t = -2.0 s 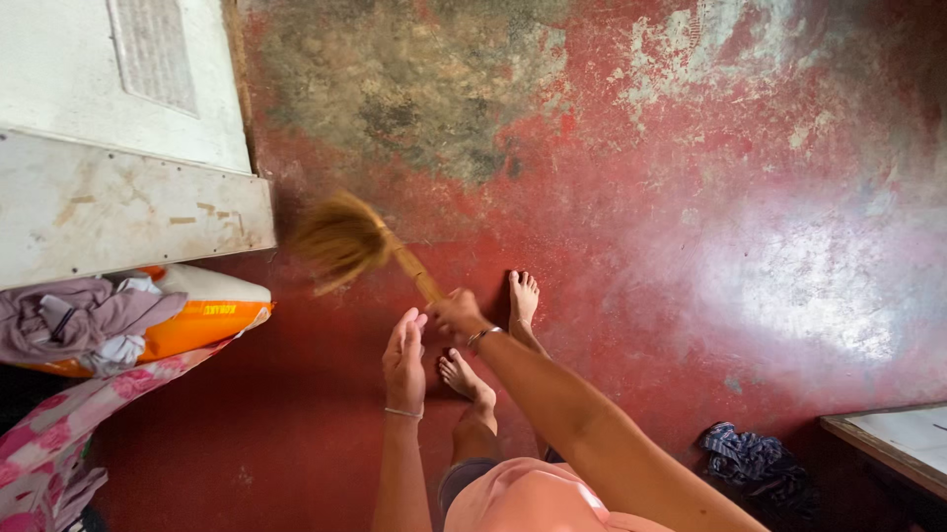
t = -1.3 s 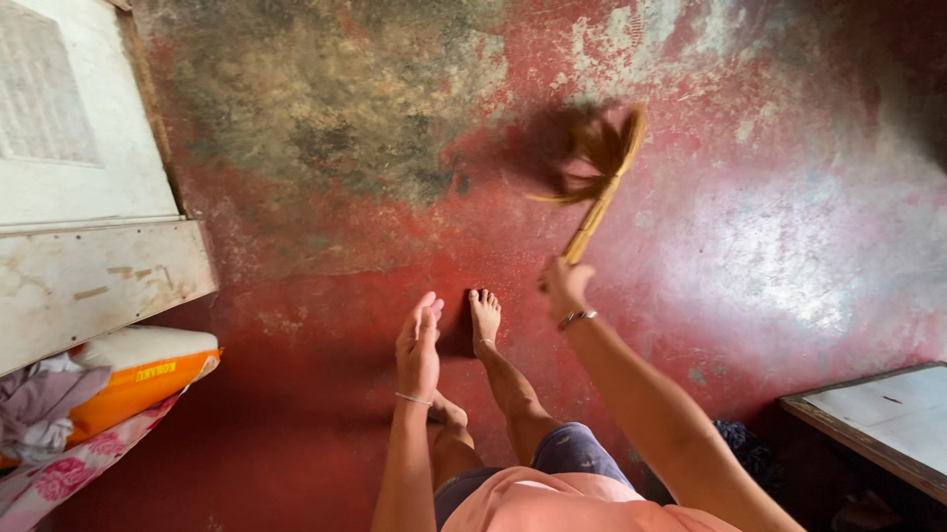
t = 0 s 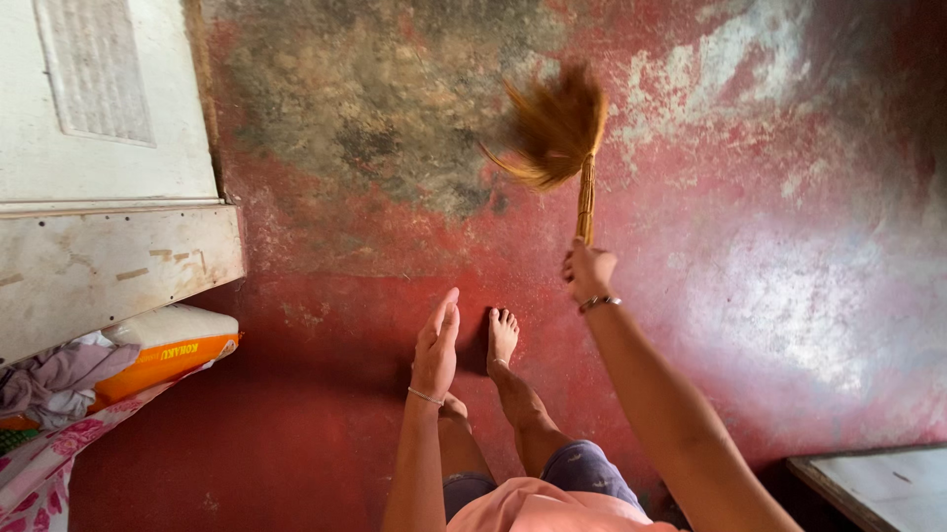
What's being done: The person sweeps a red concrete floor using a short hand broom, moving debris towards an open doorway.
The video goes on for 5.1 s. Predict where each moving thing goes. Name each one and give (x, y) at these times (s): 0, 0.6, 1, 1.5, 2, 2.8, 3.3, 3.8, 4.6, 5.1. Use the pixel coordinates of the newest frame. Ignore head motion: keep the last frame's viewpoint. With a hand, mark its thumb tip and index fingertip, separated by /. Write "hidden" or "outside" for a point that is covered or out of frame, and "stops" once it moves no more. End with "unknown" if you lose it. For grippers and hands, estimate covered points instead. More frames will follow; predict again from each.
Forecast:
short straw hand broom: (587, 163) (258, 209) (263, 141) (391, 41) (441, 46) (492, 118) (460, 28) outside outside outside
left hand: (449, 306)/(452, 290) (300, 268)/(317, 252) (244, 219)/(268, 207) (262, 163)/(289, 158) (267, 134)/(295, 130) (364, 135)/(385, 139) (319, 126)/(341, 124) (283, 92)/(292, 83) (423, 16)/(435, 29) outside
right hand: (572, 242)/(569, 248) (313, 328)/(324, 321) (309, 176)/(314, 180) (445, 110)/(442, 114) (342, 182)/(347, 180) (532, 205)/(525, 210) (389, 166)/(401, 169) (326, 61)/(327, 64) (580, 80)/(574, 82) (504, 53)/(508, 58)

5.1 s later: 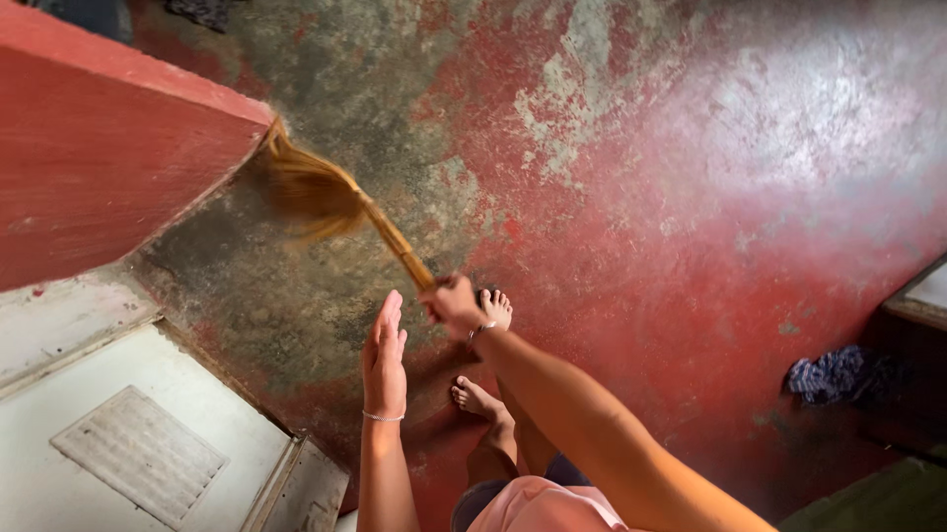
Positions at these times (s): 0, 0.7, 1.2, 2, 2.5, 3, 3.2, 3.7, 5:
short straw hand broom: (364, 204) (662, 128) (506, 41) (648, 26) outside outside outside outside outside
left hand: (383, 319)/(392, 294) (491, 254)/(489, 239) (473, 166)/(478, 157) (495, 58)/(498, 70) outside outside outside outside outside
right hand: (422, 292)/(427, 287) (641, 198)/(642, 207) (474, 222)/(494, 217) (643, 113)/(638, 119) (459, 45)/(474, 58) outside/(562, 1) outside outside outside

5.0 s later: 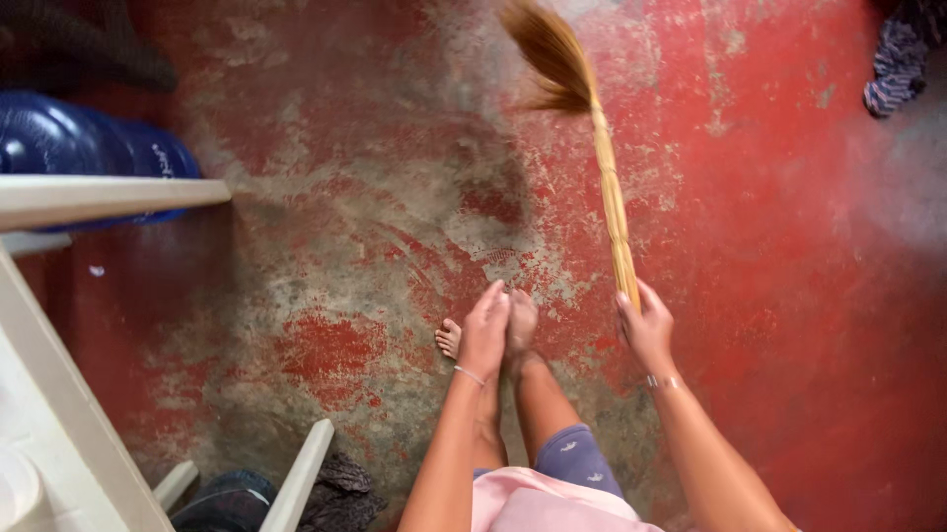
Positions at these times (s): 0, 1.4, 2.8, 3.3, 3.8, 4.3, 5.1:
short straw hand broom: (599, 126) outside (624, 43) (654, 216) outside outside outside
left hand: (504, 299)/(501, 281) (527, 168)/(537, 134) (462, 114)/(497, 92) (436, 131)/(473, 106) (464, 54)/(464, 41) outside outside
right hand: (619, 296)/(625, 277) (620, 127)/(599, 128) (584, 180)/(567, 176) (580, 228)/(579, 235) (501, 55)/(492, 63) outside outside

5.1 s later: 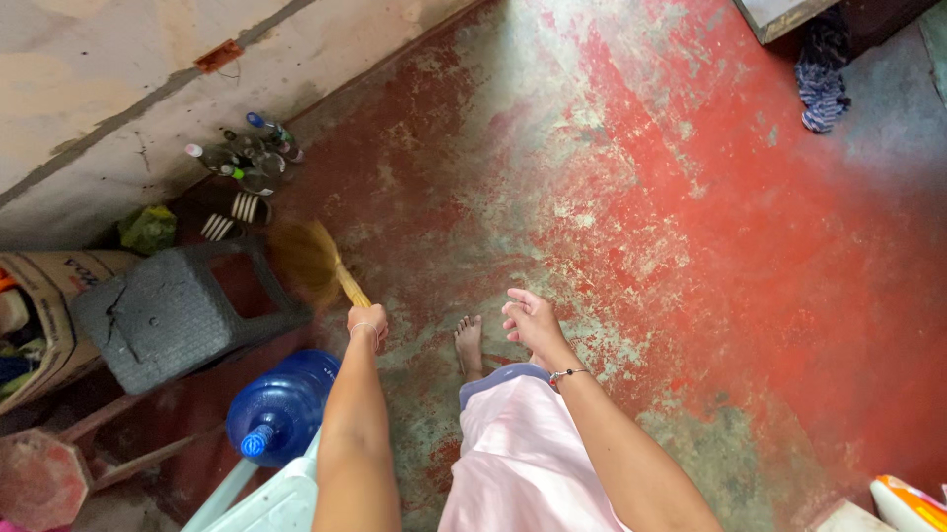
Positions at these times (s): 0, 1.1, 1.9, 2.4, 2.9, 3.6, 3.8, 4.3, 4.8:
short straw hand broom: (336, 267) (478, 173) (403, 234) (516, 171) (401, 178) (434, 181) (497, 125) (447, 141) (372, 209)
left hand: (376, 310)/(376, 311) (408, 261)/(410, 244) (427, 263)/(423, 264) (484, 241)/(475, 226) (450, 330)/(414, 309) (461, 261)/(427, 262) (468, 252)/(436, 254) (443, 255)/(416, 255) (439, 260)/(416, 265)
right hand: (508, 308)/(507, 293) (551, 274)/(549, 261) (545, 299)/(543, 288) (553, 287)/(548, 277) (428, 322)/(436, 320) (494, 207)/(493, 204) (549, 157)/(549, 166) (487, 259)/(486, 231) (430, 212)/(428, 220)

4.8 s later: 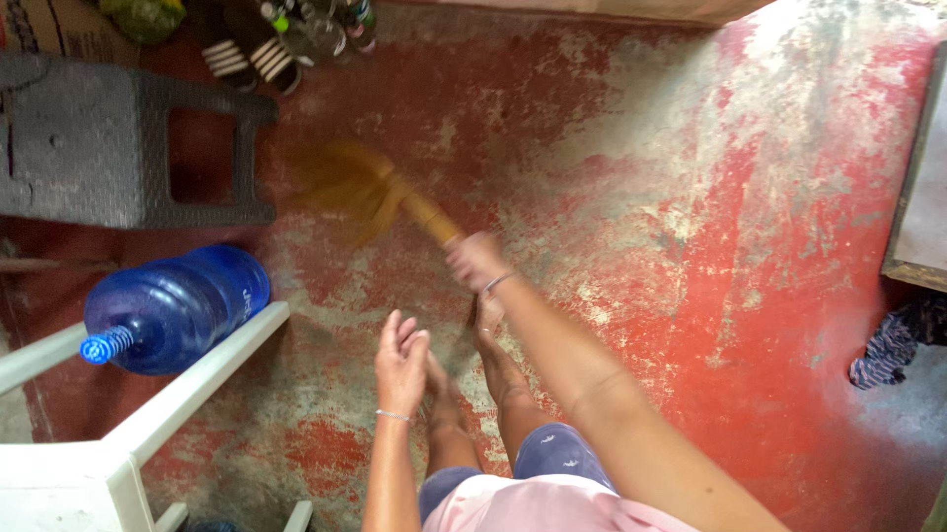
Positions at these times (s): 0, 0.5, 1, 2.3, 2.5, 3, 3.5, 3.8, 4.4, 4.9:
short straw hand broom: (397, 192) (611, 137) (457, 258) (549, 312) (499, 347) (648, 233) (750, 211) (667, 350) (658, 310) (887, 171)
left hand: (423, 336)/(395, 312) (431, 345)/(407, 324) (421, 400)/(411, 378) (576, 419)/(553, 394) (598, 412)/(571, 391) (681, 376)/(646, 357) (679, 419)/(646, 396) (692, 465)/(660, 435) (744, 429)/(709, 409) (827, 387)/(786, 367)
right hand: (457, 240)/(448, 246) (614, 207)/(613, 210) (453, 409)/(456, 412) (600, 448)/(601, 445) (587, 402)/(589, 409) (734, 273)/(733, 279) (733, 291)/(732, 305) (724, 457)/(727, 462) (741, 327)/(745, 329) (875, 244)/(880, 251)

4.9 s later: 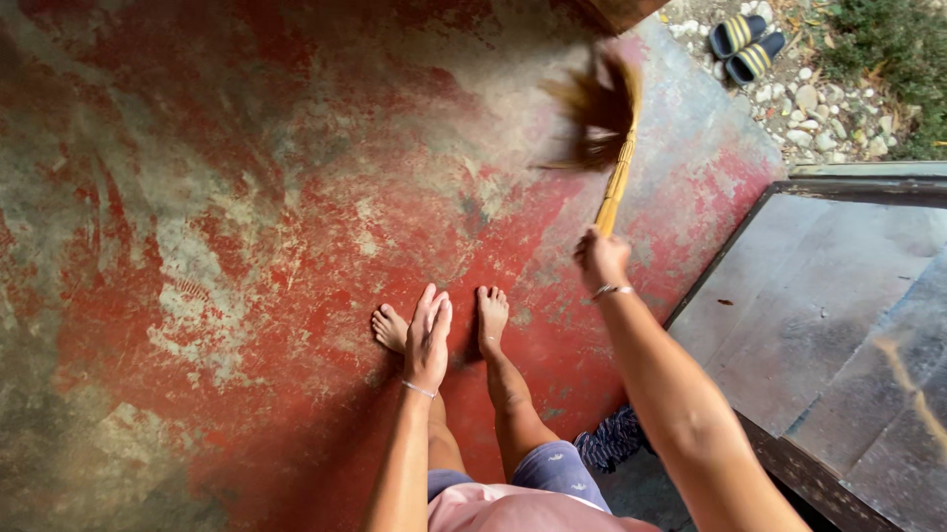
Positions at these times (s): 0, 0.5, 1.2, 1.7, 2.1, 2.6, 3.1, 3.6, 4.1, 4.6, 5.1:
short straw hand broom: (626, 143) (431, 192) (688, 129) (664, 153) (608, 193) (806, 184) (692, 261) (773, 49) (769, 271) (790, 175) (901, 70)
left hand: (442, 306)/(432, 287) (485, 295)/(469, 274) (531, 293)/(516, 275) (574, 288)/(558, 270) (591, 298)/(572, 278) (631, 301)/(613, 282) (679, 268)/(656, 248) (642, 179)/(624, 173) (733, 190)/(709, 185) (760, 215)/(730, 208) (727, 188)/(699, 186)
right hand: (591, 226)/(592, 235) (479, 310)/(480, 313) (686, 205)/(683, 209) (608, 324)/(616, 320) (629, 269)/(627, 271) (717, 292)/(712, 295) (658, 263)/(655, 267) (752, 134)/(738, 136) (717, 297)/(708, 297) (775, 184)/(772, 186) (814, 192)/(787, 191)

